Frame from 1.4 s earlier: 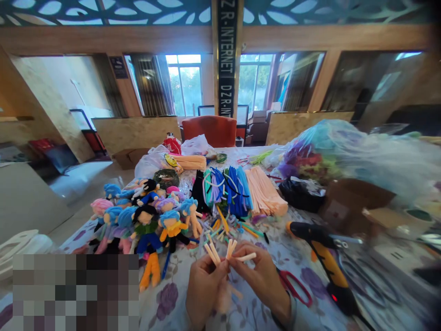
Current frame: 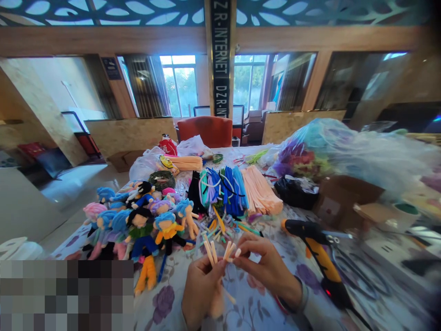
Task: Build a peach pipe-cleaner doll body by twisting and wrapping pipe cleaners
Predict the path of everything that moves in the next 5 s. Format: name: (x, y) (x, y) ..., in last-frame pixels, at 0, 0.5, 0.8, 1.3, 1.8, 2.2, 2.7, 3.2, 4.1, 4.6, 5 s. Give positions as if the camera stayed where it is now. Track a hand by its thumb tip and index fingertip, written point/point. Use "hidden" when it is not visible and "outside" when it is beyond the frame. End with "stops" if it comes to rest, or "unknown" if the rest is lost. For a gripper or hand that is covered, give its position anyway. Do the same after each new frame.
peach pipe-cleaner doll body: (218, 275) (232, 285) (240, 290) (223, 282) (220, 278) (218, 275) (222, 276) (230, 277) (215, 269) stops
left hand: (227, 259)/(227, 270) (237, 284)/(245, 296) (240, 292)/(246, 310) (232, 273)/(229, 277) (225, 264)/(226, 270) (224, 263)/(223, 270) (227, 262)/(228, 264) (231, 263)/(235, 270) (222, 254)/(221, 258) (223, 254)/(223, 258) (221, 253)/(222, 262)
right hand: (232, 259)/(234, 263) (239, 275)/(241, 276) (236, 272)/(241, 277) (235, 256)/(238, 259) (229, 260)/(235, 265) (227, 260)/(231, 267) (229, 253)/(231, 263) (230, 257)/(235, 265) (231, 252)/(229, 259) (230, 255)/(230, 270) (231, 259)/(225, 260)

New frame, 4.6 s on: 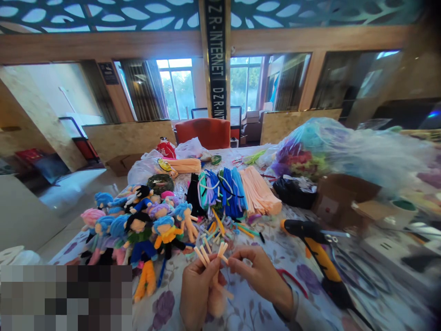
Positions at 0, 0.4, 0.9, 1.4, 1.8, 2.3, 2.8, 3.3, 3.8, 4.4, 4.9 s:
peach pipe-cleaner doll body: (214, 272) (214, 272) (222, 281) (233, 290) (226, 284) (221, 281) (221, 283) (217, 276) (223, 279) (214, 275) (213, 276)
left hand: (222, 257)/(223, 261) (221, 256)/(222, 265) (234, 272)/(232, 289) (238, 286)/(237, 309) (237, 281)/(238, 285) (231, 270)/(231, 278) (231, 268)/(228, 282) (227, 262)/(224, 268) (228, 262)/(230, 261) (222, 256)/(222, 260) (221, 258)/(220, 265)
right hand: (230, 258)/(230, 273) (230, 262)/(225, 263) (234, 272)/(233, 277) (236, 272)/(237, 274) (235, 261)/(235, 263) (231, 261)/(228, 262) (230, 263)/(228, 267) (228, 260)/(227, 267) (230, 254)/(232, 266) (232, 250)/(233, 264) (229, 261)/(232, 271)

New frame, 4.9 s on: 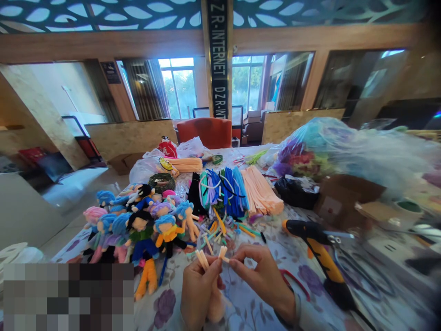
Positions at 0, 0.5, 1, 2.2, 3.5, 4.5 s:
peach pipe-cleaner doll body: (214, 275) (217, 281) (231, 292) (218, 281) (219, 282) (216, 278)
left hand: (223, 258)/(222, 265) (235, 270)/(232, 281) (239, 300)/(243, 312) (230, 263)/(227, 272) (231, 261)/(231, 262) (224, 260)/(226, 262)
right hand: (230, 261)/(233, 271) (234, 272)/(237, 274) (235, 277)/(244, 279) (229, 261)/(235, 268) (229, 257)/(234, 271) (228, 263)/(233, 268)

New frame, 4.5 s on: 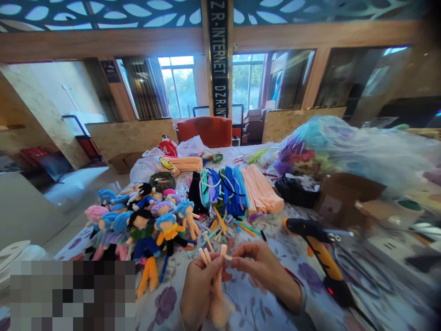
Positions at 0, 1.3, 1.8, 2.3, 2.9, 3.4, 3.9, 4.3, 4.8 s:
peach pipe-cleaner doll body: (216, 275) (219, 281) (221, 283) (224, 288) (221, 286) (219, 276) (218, 277) stops
left hand: (225, 257)/(226, 259) (230, 263)/(232, 269) (235, 265)/(235, 278) (235, 284)/(235, 291) (234, 270)/(232, 276) (231, 259)/(229, 264) (229, 259)/(230, 256) (228, 259)/(229, 264) (229, 263)/(227, 268)
right hand: (229, 261)/(233, 265) (228, 265)/(229, 264) (228, 265)/(235, 262) (234, 275)/(231, 276) (232, 261)/(236, 268) (228, 257)/(231, 262) (229, 254)/(231, 263) (232, 255)/(231, 262) (229, 262)/(230, 263)

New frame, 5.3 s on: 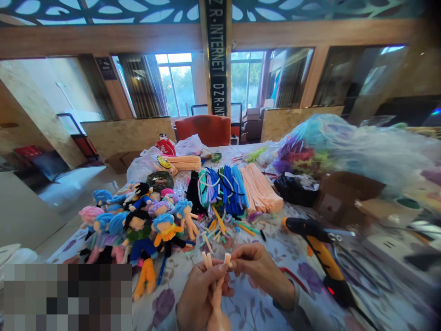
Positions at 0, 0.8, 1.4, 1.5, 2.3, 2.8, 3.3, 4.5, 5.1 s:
peach pipe-cleaner doll body: (216, 283) (216, 282) (216, 285) (216, 285) (216, 283) (218, 279) (224, 273) (218, 252) (208, 268)
left hand: (229, 264)/(231, 270) (229, 266)/(230, 267) (230, 265)/(231, 271) (230, 264)/(232, 270) (234, 266)/(232, 272) (232, 262)/(231, 265) (228, 257)/(233, 260) (216, 258)/(219, 241) (200, 245)/(203, 237)
right hand: (227, 263)/(228, 266) (228, 262)/(228, 264) (224, 261)/(231, 264) (225, 259)/(231, 264) (230, 261)/(233, 265) (227, 254)/(230, 266) (234, 245)/(237, 254) (242, 235)/(244, 245) (246, 230)/(234, 256)

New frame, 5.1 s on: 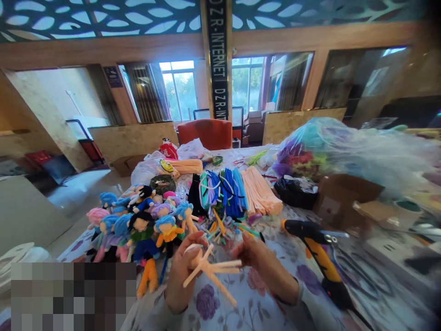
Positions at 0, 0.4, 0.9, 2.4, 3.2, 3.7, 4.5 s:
peach pipe-cleaner doll body: (207, 268) (220, 273) (235, 241) (226, 258) (215, 254) (198, 248) (201, 252)
left hand: (200, 245)/(203, 238) (205, 243)/(211, 235) (234, 267)/(232, 282) (234, 275)/(235, 278) (225, 259)/(224, 263) (210, 248)/(209, 253) (217, 254)/(214, 260)
right hand: (244, 232)/(232, 257) (221, 278)/(222, 288) (235, 240)/(236, 250) (228, 257)/(224, 263) (236, 242)/(231, 251) (223, 267)/(226, 271) (224, 262)/(227, 266)

